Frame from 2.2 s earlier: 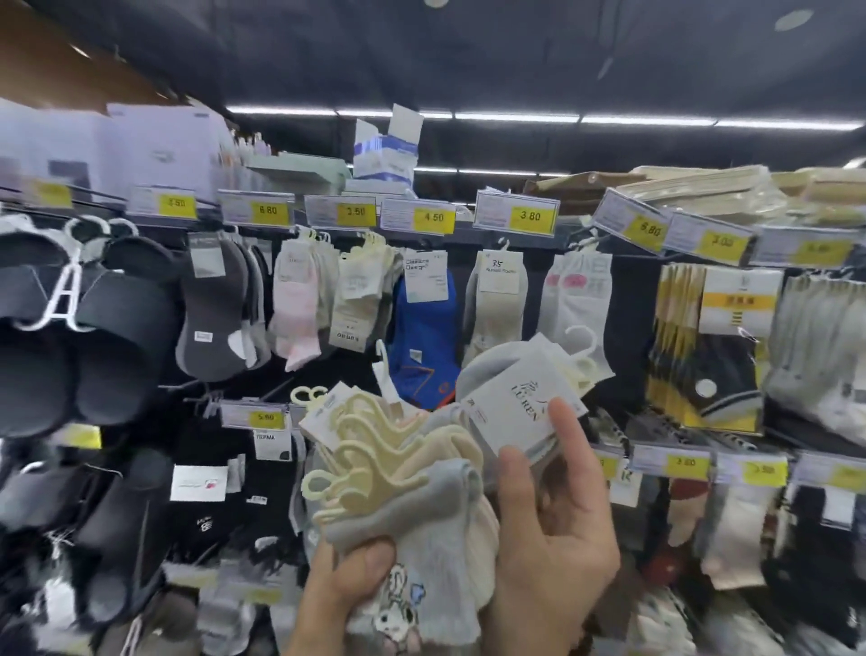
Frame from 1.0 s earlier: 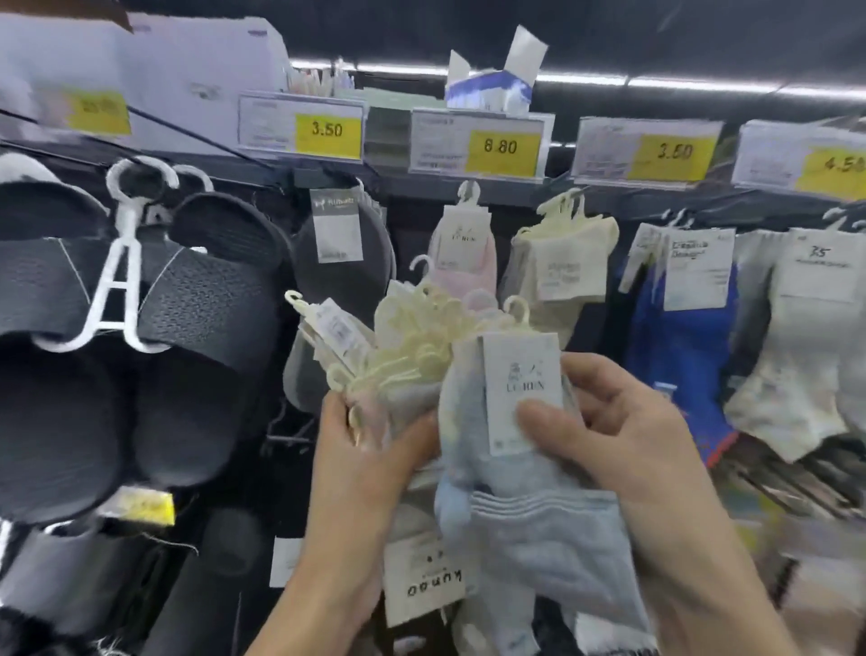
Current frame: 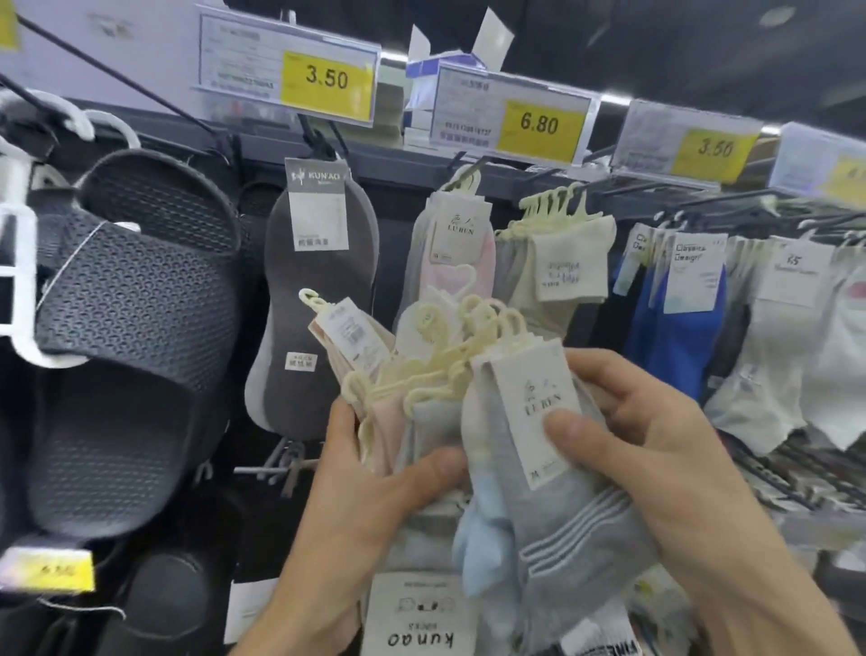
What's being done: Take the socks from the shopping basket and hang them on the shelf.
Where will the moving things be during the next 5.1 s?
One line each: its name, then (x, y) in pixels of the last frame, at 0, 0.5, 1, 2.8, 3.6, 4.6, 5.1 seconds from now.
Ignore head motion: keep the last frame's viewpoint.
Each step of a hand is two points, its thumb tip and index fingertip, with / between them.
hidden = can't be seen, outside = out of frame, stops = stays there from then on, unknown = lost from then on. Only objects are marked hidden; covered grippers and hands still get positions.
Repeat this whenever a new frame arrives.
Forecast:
grey and blue Luren socks: (544, 480) (582, 394) (479, 285) (440, 288) stops
grey bunny socks bunch: (422, 500) (361, 492) (360, 484) (612, 482) (542, 283) (581, 281) (581, 281)
white Luren socks: hidden hidden hidden (476, 322) (543, 359) (691, 464) (649, 458)
pale pink Luren socks: (352, 345) (280, 348) (285, 345) (408, 349) (465, 365) (542, 396) (501, 395)
grey bunny socks bunch: hidden hidden hidden (474, 513) (533, 574) (591, 653) (534, 637)
left hand: (483, 468)/(413, 372) (343, 468)/(347, 470) (352, 466)/(367, 387) (494, 495)/(480, 427) (524, 528)/(501, 422) (586, 571)/(593, 484) unknown
right hand: (544, 430)/(532, 365) (596, 287)/(570, 273) (482, 226)/(498, 185) (682, 324)/(673, 296) (592, 217)/(599, 191) (678, 332)/(672, 338) unknown

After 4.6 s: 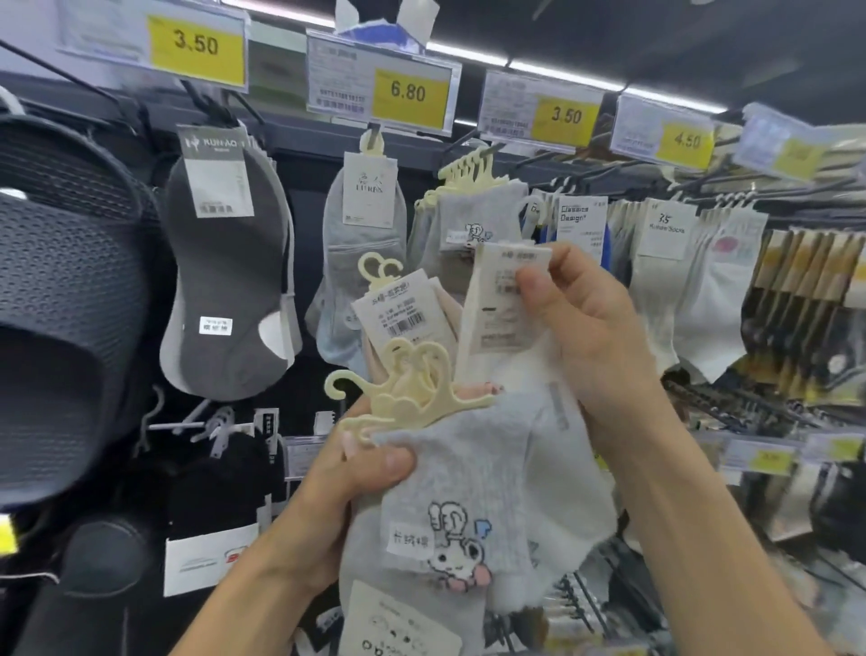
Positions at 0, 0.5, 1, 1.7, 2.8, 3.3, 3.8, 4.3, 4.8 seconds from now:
white Luren socks: (528, 379) (507, 381) (489, 382) (397, 269) (349, 212) stops
pale pink Luren socks: (409, 331) (378, 334) (347, 337) (340, 342) (384, 331) (463, 320) (435, 394) (387, 324) (365, 307)
grey bunny socks bunch: (440, 527) (395, 521) (350, 514) (327, 513) (343, 500) (313, 489) (278, 505) (309, 486) (325, 467)

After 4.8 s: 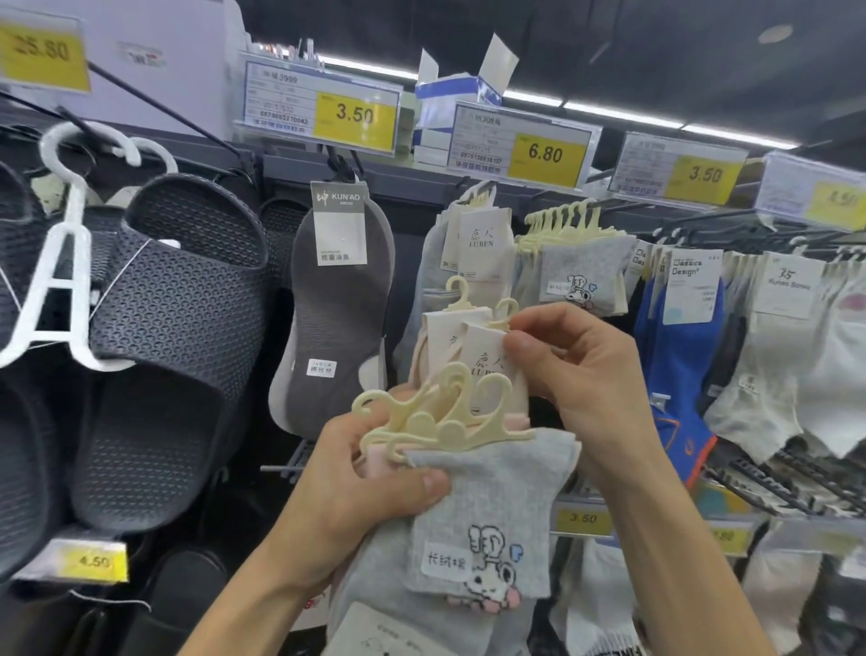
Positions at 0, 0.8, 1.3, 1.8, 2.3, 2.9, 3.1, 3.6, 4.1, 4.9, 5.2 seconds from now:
pale pink Luren socks: (474, 358) (473, 292) (476, 297) (461, 292) (468, 284) stops
grey bunny socks bunch: (460, 541) (454, 501) (465, 496) (464, 493) (455, 484) (485, 492) (562, 485) (611, 448) (597, 342) (566, 290) (639, 272)
light blue Mickey socks bunch: hidden hidden hidden hidden hidden hidden hidden hidden (503, 442) (549, 439) (567, 439)
left hand: (447, 477)/(460, 423) (434, 441)/(439, 391) (455, 432)/(451, 388) (453, 436)/(450, 394) (448, 425)/(447, 387) (486, 430)/(481, 394) (542, 405)/(547, 394) (586, 350)/(569, 365) (502, 354)/(501, 342) (541, 362)/(541, 360) (555, 363)/(557, 367)
right hand: (501, 336)/(508, 331) (491, 203)/(495, 179) (494, 245)/(514, 196) (492, 207)/(495, 203) (495, 184)/(497, 177) (514, 355)/(499, 344) (579, 351)/(558, 336) (610, 335)/(617, 324) (639, 229)/(638, 221) (599, 219)/(588, 208) (590, 327)/(579, 319)

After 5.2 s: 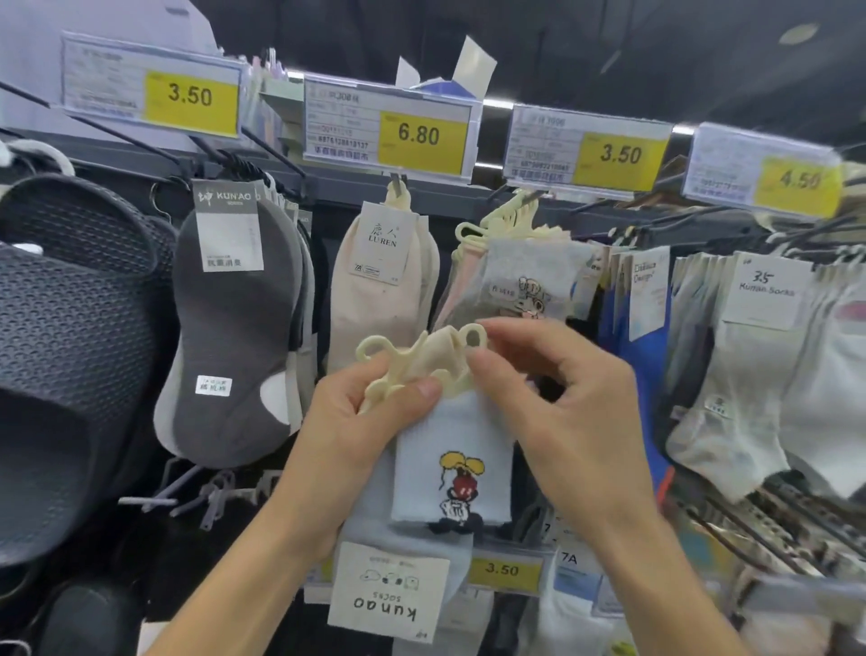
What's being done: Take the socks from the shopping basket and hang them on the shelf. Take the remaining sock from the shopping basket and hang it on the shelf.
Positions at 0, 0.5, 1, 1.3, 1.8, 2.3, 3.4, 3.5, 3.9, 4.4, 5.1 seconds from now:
light blue Mickey socks bunch: (433, 480) (489, 489) (504, 464) (540, 364) (505, 314) (501, 323) hidden hidden hidden hidden hidden
left hand: (434, 385)/(447, 388) (468, 358)/(467, 373) (501, 293)/(524, 383) (526, 340)/(525, 337) (483, 365)/(474, 346) (489, 419)/(435, 318) unknown
right hand: (479, 341)/(467, 331) (504, 334)/(504, 310) (501, 331)/(496, 298) (568, 231)/(569, 219) (545, 199)/(538, 202) (549, 313)/(571, 266) unknown

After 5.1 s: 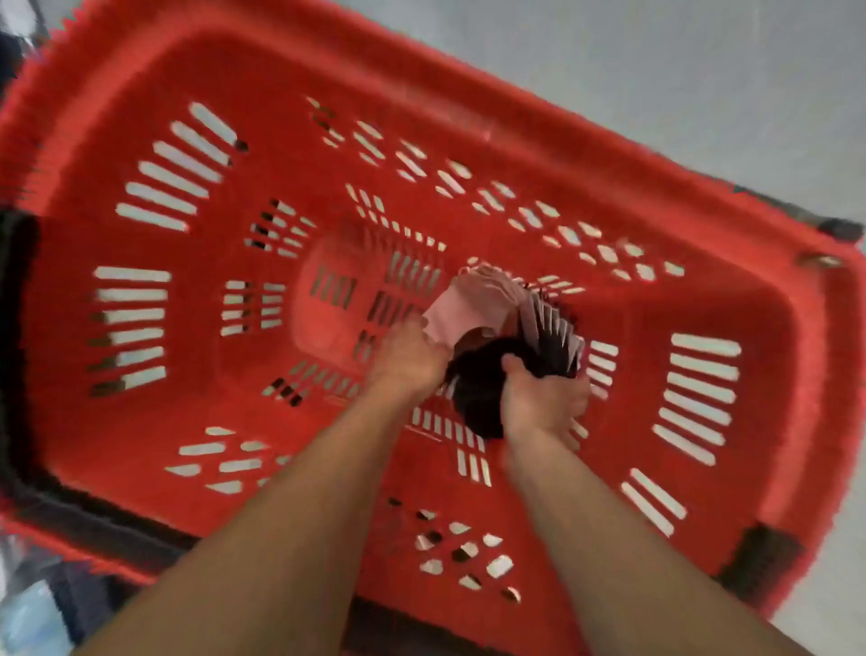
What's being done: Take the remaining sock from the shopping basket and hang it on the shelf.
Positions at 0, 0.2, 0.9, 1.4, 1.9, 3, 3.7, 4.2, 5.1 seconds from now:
pink socks bunch: (467, 306) (476, 300) (485, 294) (482, 298) (456, 308) (435, 305) (457, 309) (485, 314) (494, 329)
left hand: (439, 349)/(431, 331) (456, 324)/(427, 299) (492, 337)/(486, 328) (478, 323)/(454, 325) (506, 330)/(506, 319) (492, 284)/(473, 292) (452, 285)/(467, 290) (481, 290)/(468, 290) (487, 290)/(493, 298)
right hand: (511, 353)/(580, 378) (507, 344)/(560, 384) (518, 351)/(537, 363) (495, 348)/(518, 363) (505, 316)/(540, 334) (507, 354)/(536, 367) (517, 357)/(545, 371) stops

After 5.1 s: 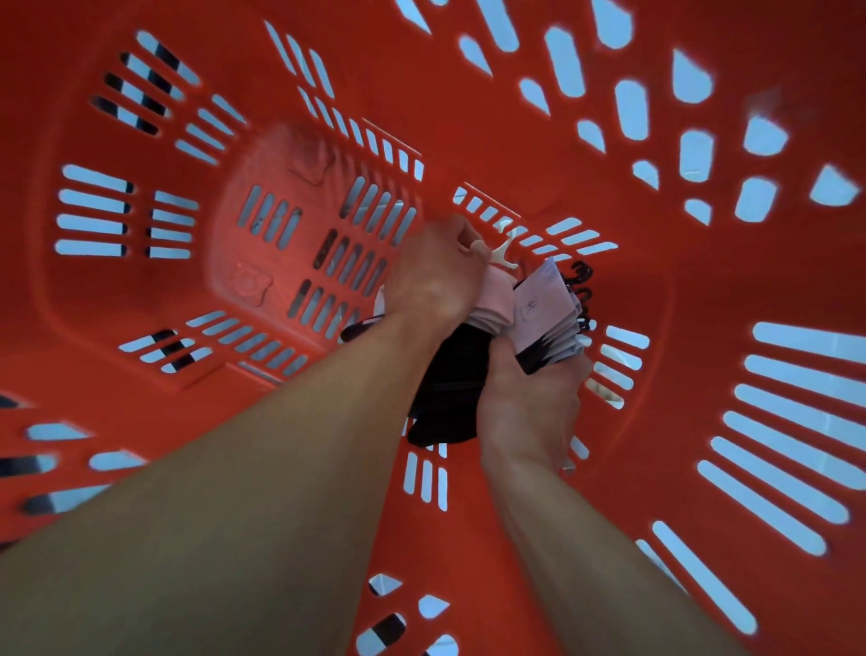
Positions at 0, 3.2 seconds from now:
pink socks bunch: (480, 291) (500, 286)
left hand: (476, 237)/(483, 249) (510, 254)/(506, 250)
right hand: (510, 329)/(541, 348) (519, 354)/(550, 370)

